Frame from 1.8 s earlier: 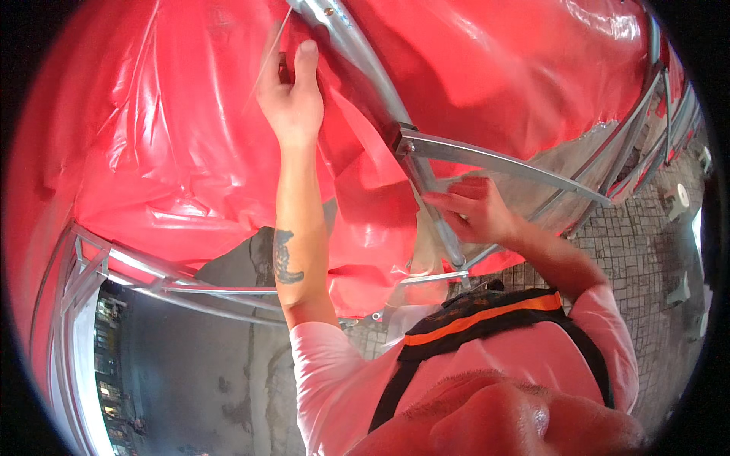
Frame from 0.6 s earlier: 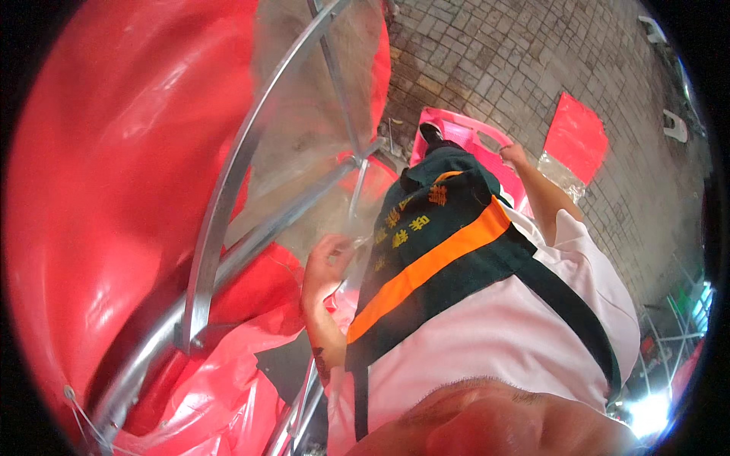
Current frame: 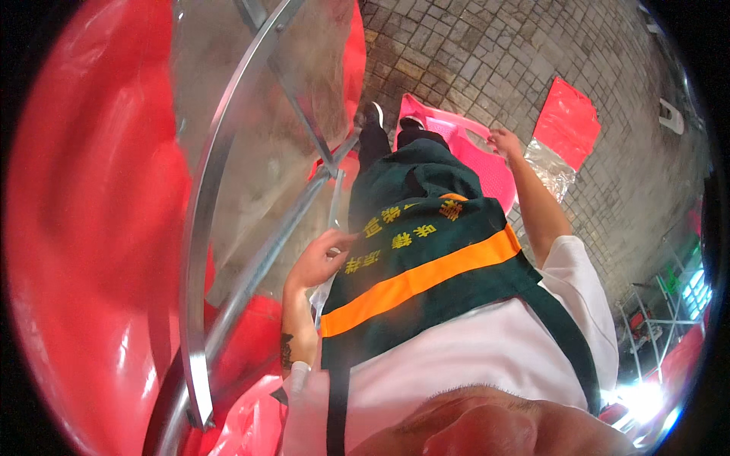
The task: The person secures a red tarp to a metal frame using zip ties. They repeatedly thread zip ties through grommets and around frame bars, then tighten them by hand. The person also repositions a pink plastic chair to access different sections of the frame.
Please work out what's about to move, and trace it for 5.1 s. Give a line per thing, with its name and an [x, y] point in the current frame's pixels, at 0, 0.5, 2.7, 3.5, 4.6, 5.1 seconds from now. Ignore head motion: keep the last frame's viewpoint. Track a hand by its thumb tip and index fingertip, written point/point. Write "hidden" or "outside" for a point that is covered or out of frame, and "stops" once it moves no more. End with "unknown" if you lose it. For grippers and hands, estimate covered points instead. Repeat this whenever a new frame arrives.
left hand: [345, 254]/[354, 240] [356, 209]/[358, 202] [307, 238]/[311, 221] [551, 237]/[538, 233] [588, 232]/[572, 226] [522, 237]/[505, 226]
right hand: [491, 134]/[488, 132] [459, 138]/[458, 133] unknown

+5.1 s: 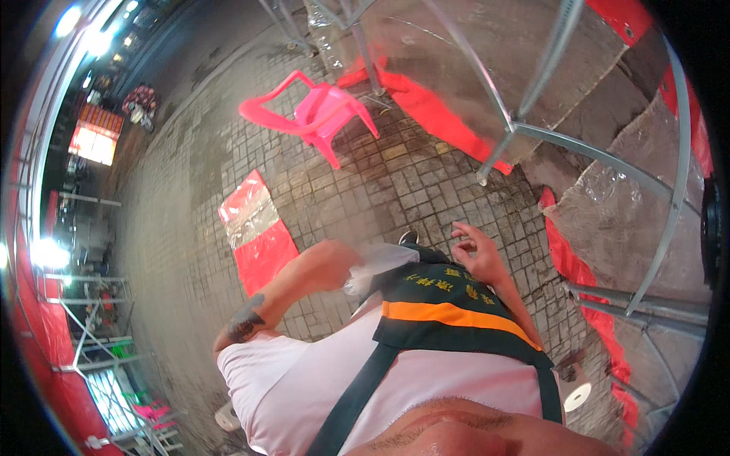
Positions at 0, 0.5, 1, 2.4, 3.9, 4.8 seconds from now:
white zip tie: hidden [373, 143] [591, 195] [669, 138] [678, 138] [669, 138]
red tarp with clear window: [502, 57] [502, 57] [502, 57] [567, 17] [600, 50] [594, 38]
red tarp with clear window: [627, 228] [627, 228] [627, 228] [692, 230] [696, 227] [699, 221]
left hand: [346, 275]/[358, 266] [315, 126]/[327, 124] [542, 171]/[552, 169] [661, 107]/[664, 93] [676, 123]/[677, 113] [661, 120]/[667, 115]
right hand: [457, 250]/[456, 224] [478, 204]/[479, 185] [600, 216]/[609, 194] [665, 129]/[684, 142] [670, 131]/[676, 134] [663, 137]/[670, 138]

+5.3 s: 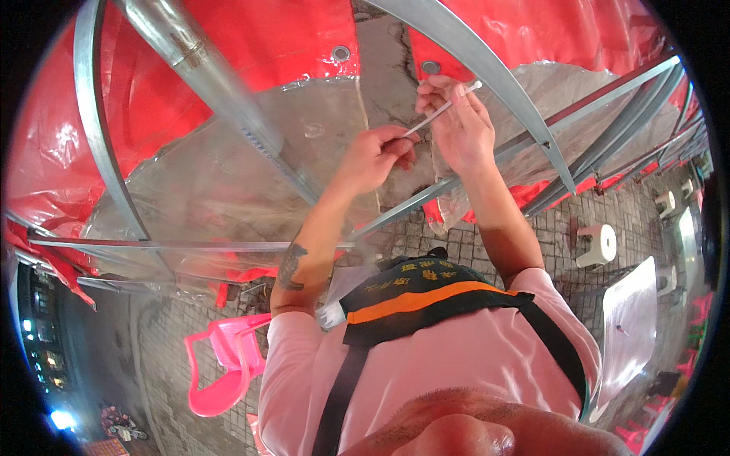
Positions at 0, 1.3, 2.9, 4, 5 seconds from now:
white zip tie: [438, 113] [425, 156] [385, 69] [378, 61] [439, 87]
red tarp with clear window: [228, 142] [228, 142] [228, 142] [206, 131] [218, 131]
red tarp with clear window: [547, 97] [547, 97] [524, 79] [532, 81] [549, 93]
left hand: [408, 145]/[412, 138] [408, 171]/[416, 161] [374, 81]/[373, 70] [342, 50]/[329, 41] [353, 73]/[347, 66]
right hand: [460, 87]/[431, 83] [427, 109]/[412, 108] [375, 40]/[377, 36] [366, 36]/[361, 34] [461, 101]/[430, 86]

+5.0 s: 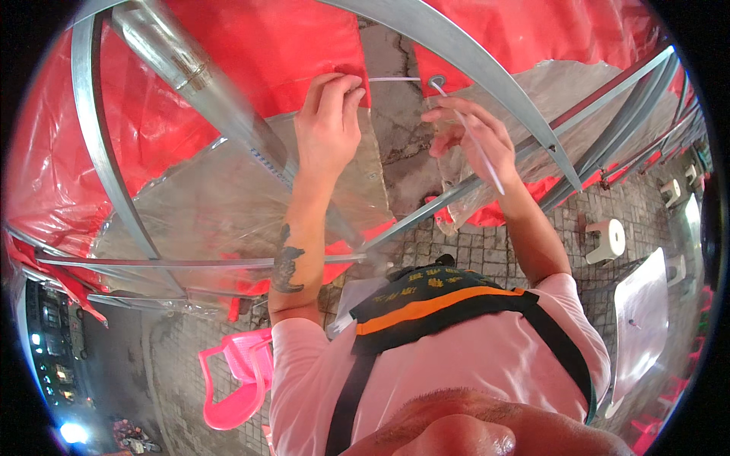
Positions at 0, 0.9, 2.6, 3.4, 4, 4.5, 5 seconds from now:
white zip tie: [445, 98] [417, 82] [424, 82] [420, 84] [369, 96] [376, 112] [375, 110]
left hand: [359, 88]/[353, 81] [403, 76]/[409, 66] [394, 97]/[417, 69] [409, 86]/[415, 71] [365, 117]/[347, 101] [390, 111]/[379, 97] [382, 126]/[375, 120]
right hand: [467, 112]/[436, 97] [414, 86]/[406, 74] [406, 104]/[408, 121] [413, 119]/[426, 131] [336, 134]/[345, 136] [338, 168]/[351, 168] [401, 110]/[394, 134]

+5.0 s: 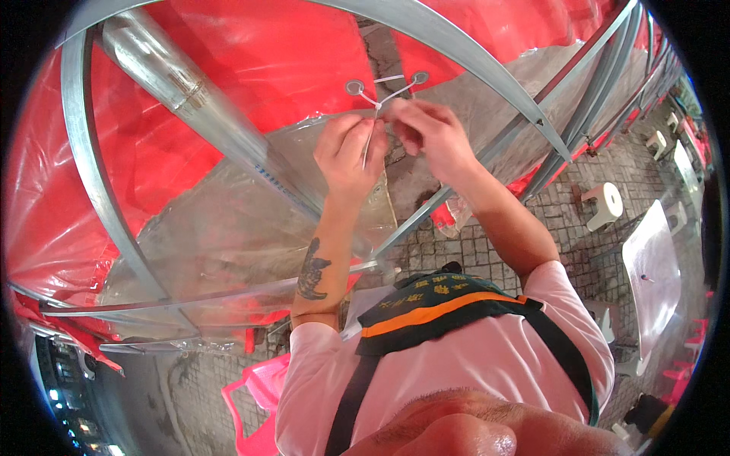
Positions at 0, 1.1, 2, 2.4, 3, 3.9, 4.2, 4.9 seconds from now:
white zip tie: [378, 108] [401, 88] [411, 83] stops
red tarp with clear window: [217, 171] [217, 171] [272, 140] [230, 187] [225, 187] [234, 174] [244, 153] [242, 171]
red tarp with clear window: [525, 85] [525, 85] [528, 64] [515, 88] [517, 71] [524, 81] [501, 73] [520, 87]
left hand: [380, 127]/[374, 121] [391, 117]/[386, 119] [349, 105]/[332, 117] [359, 148]/[351, 154] [378, 133]/[375, 136] [372, 136]/[368, 143] [370, 140]/[360, 147] [383, 145]/[374, 147]
right hand: [398, 107]/[395, 131] [381, 65]/[375, 78] [387, 101]/[398, 85] [418, 107]/[425, 92] [403, 89]/[401, 72] [396, 108]/[391, 92] [409, 129]/[406, 123] [384, 130]/[395, 126]

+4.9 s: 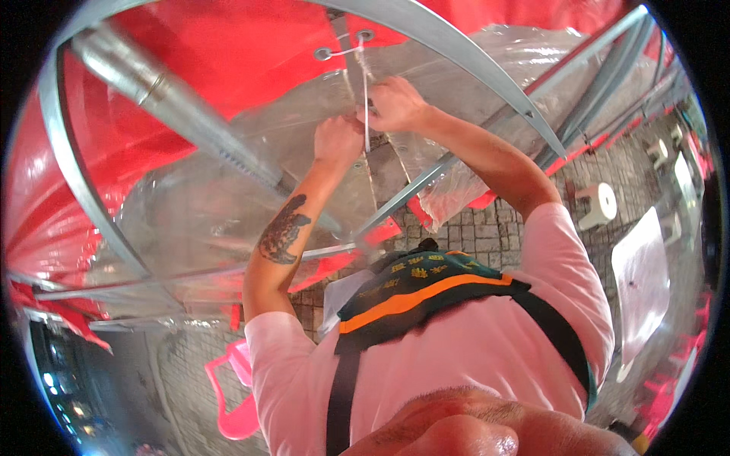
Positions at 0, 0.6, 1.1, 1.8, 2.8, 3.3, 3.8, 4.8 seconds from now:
white zip tie: [364, 71] [364, 71] [345, 59] [354, 41] [349, 39] [357, 39] [343, 42] [353, 45]
red tarp with clear window: [211, 154] [186, 168] stops
red tarp with clear window: [508, 74] [512, 67] [506, 65] [516, 69] [511, 56] [504, 60] [501, 63] [495, 62]
left hand: [361, 127]/[352, 129] [366, 81]/[360, 84] [332, 78]/[328, 75] [336, 52]/[334, 57] [346, 50]/[336, 54] [344, 51]/[338, 56] [325, 59]/[318, 63] [327, 65]/[320, 70]
right hand: [360, 113]/[372, 108] [360, 104]/[358, 101] [348, 102]/[368, 102] [348, 106]/[371, 111] [347, 109]/[370, 117] stops

